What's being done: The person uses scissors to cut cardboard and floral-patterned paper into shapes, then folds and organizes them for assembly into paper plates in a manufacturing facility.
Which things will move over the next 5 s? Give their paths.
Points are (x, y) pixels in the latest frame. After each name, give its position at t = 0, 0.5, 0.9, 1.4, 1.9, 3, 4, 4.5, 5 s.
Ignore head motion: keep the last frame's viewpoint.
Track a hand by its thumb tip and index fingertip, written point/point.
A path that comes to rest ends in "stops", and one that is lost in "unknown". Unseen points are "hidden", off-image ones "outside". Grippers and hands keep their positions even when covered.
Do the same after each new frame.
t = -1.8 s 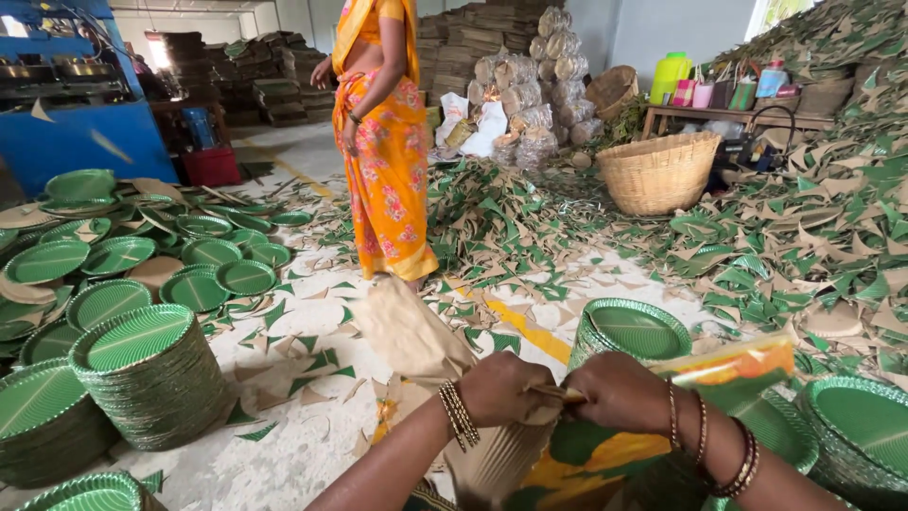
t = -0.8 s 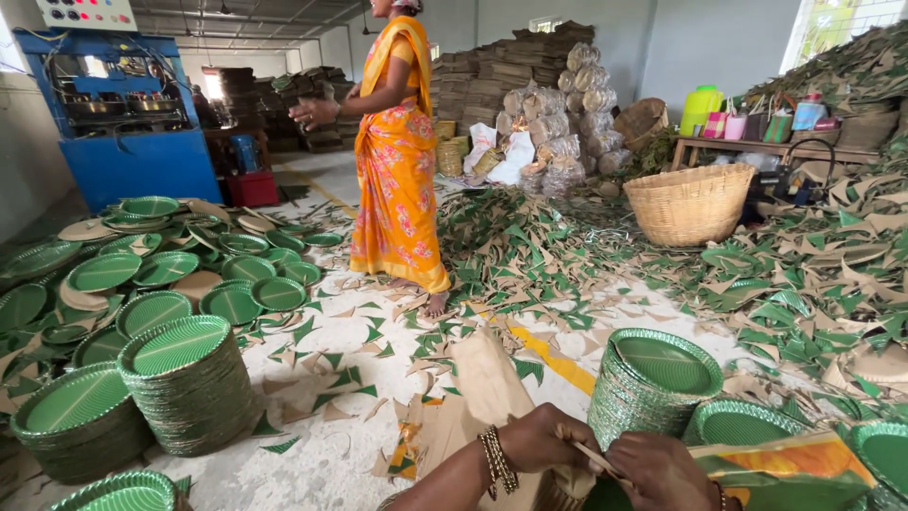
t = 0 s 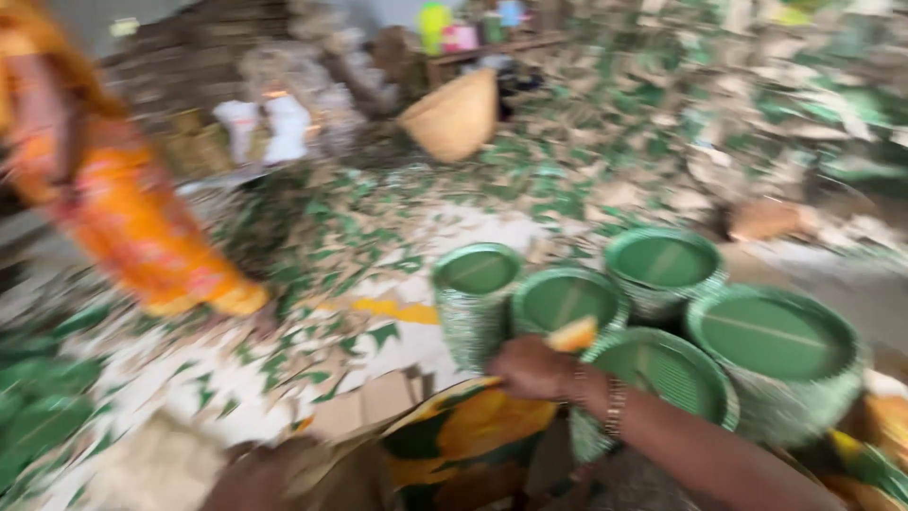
cardboard sheet with yellow floral printed side: (411, 447) (394, 340) (546, 217) (647, 346) (658, 356) (683, 347) (648, 381) stops
orange-handled scissors: hidden (716, 417) (716, 417) hidden hidden hidden outside outside outside
right hand: (502, 392)/(502, 381) (522, 242)/(507, 233) (741, 155)/(753, 134) (830, 433)/(834, 401) (697, 486)/(702, 475) (648, 439)/(653, 432) outside unknown

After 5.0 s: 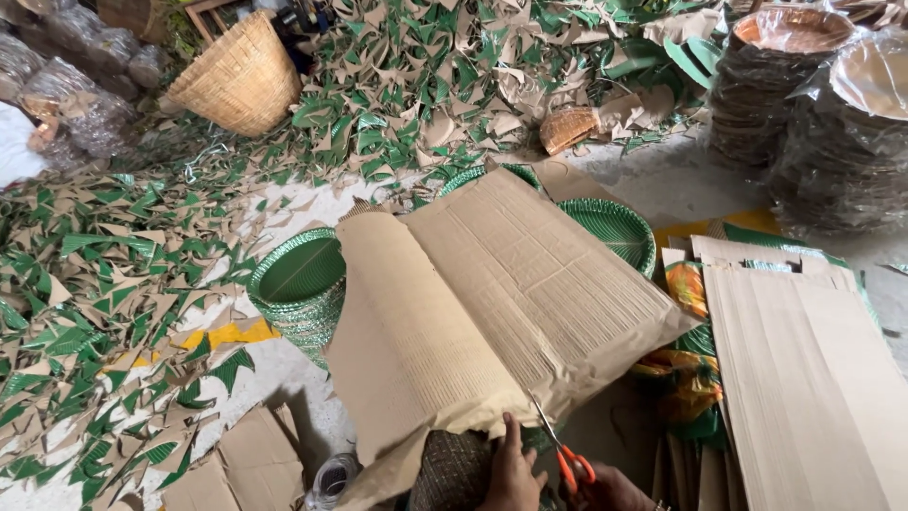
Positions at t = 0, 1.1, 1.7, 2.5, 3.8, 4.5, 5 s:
cardboard sheet with yellow floral printed side: (490, 312) (483, 311) (488, 309) (484, 306) (508, 294) (497, 325) (504, 333)
orange-handled scissors: (562, 451) (569, 451) (550, 422) (535, 419) (627, 441) hidden hidden
left hand: (503, 413)/(510, 431) (498, 405)/(500, 396) (496, 404)/(504, 399) (500, 410)/(504, 410) (454, 366)/(450, 360) (425, 435)/(421, 427) (461, 465)/(452, 458)
right hand: (576, 460)/(570, 477) (585, 460)/(583, 484) (566, 423)/(554, 452) (542, 422)/(547, 446) (625, 470)/(623, 480) (567, 401)/(569, 410) (566, 400)/(556, 407)

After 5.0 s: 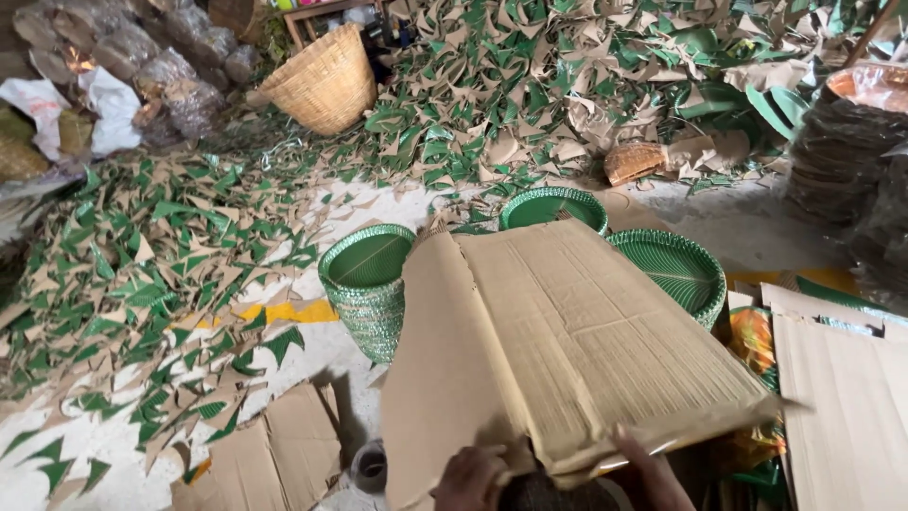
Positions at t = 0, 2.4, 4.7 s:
cardboard sheet with yellow floral printed side: (560, 348) (528, 408) (651, 335)
left hand: (504, 469)/(496, 459) (339, 442)/(358, 415) outside/(337, 485)
right hand: (615, 425)/(602, 431) (886, 478)/(819, 464) (678, 447)/(682, 420)

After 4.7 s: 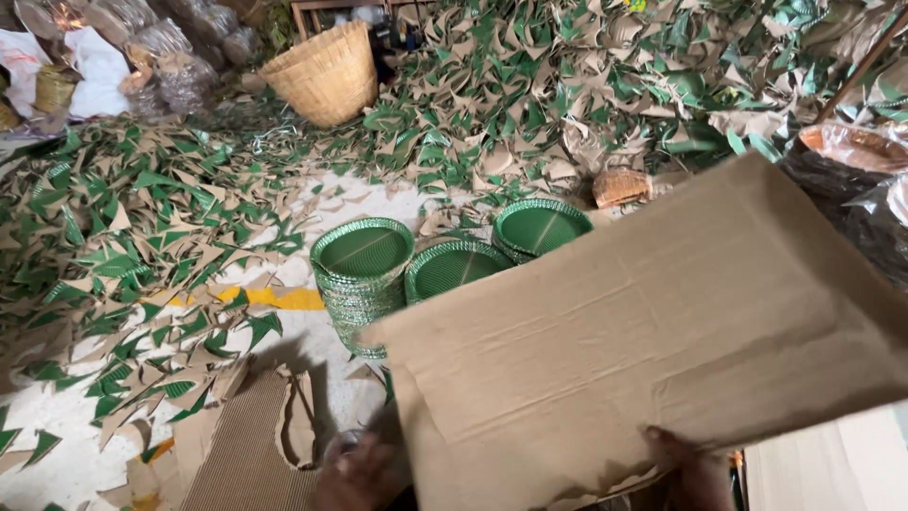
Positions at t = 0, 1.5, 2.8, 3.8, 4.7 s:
cardboard sheet with yellow floral printed side: (638, 348) (482, 292) (501, 336) (492, 342) (551, 423)
left hand: (313, 498)/(325, 469) (405, 340)/(401, 322) (420, 365)/(419, 346) (410, 366)/(414, 357) (414, 407)/(410, 376)
right hand: (656, 454)/(661, 430) (557, 307)/(555, 287) (504, 388)/(500, 359) (557, 315)/(546, 308) (684, 434)/(663, 403)

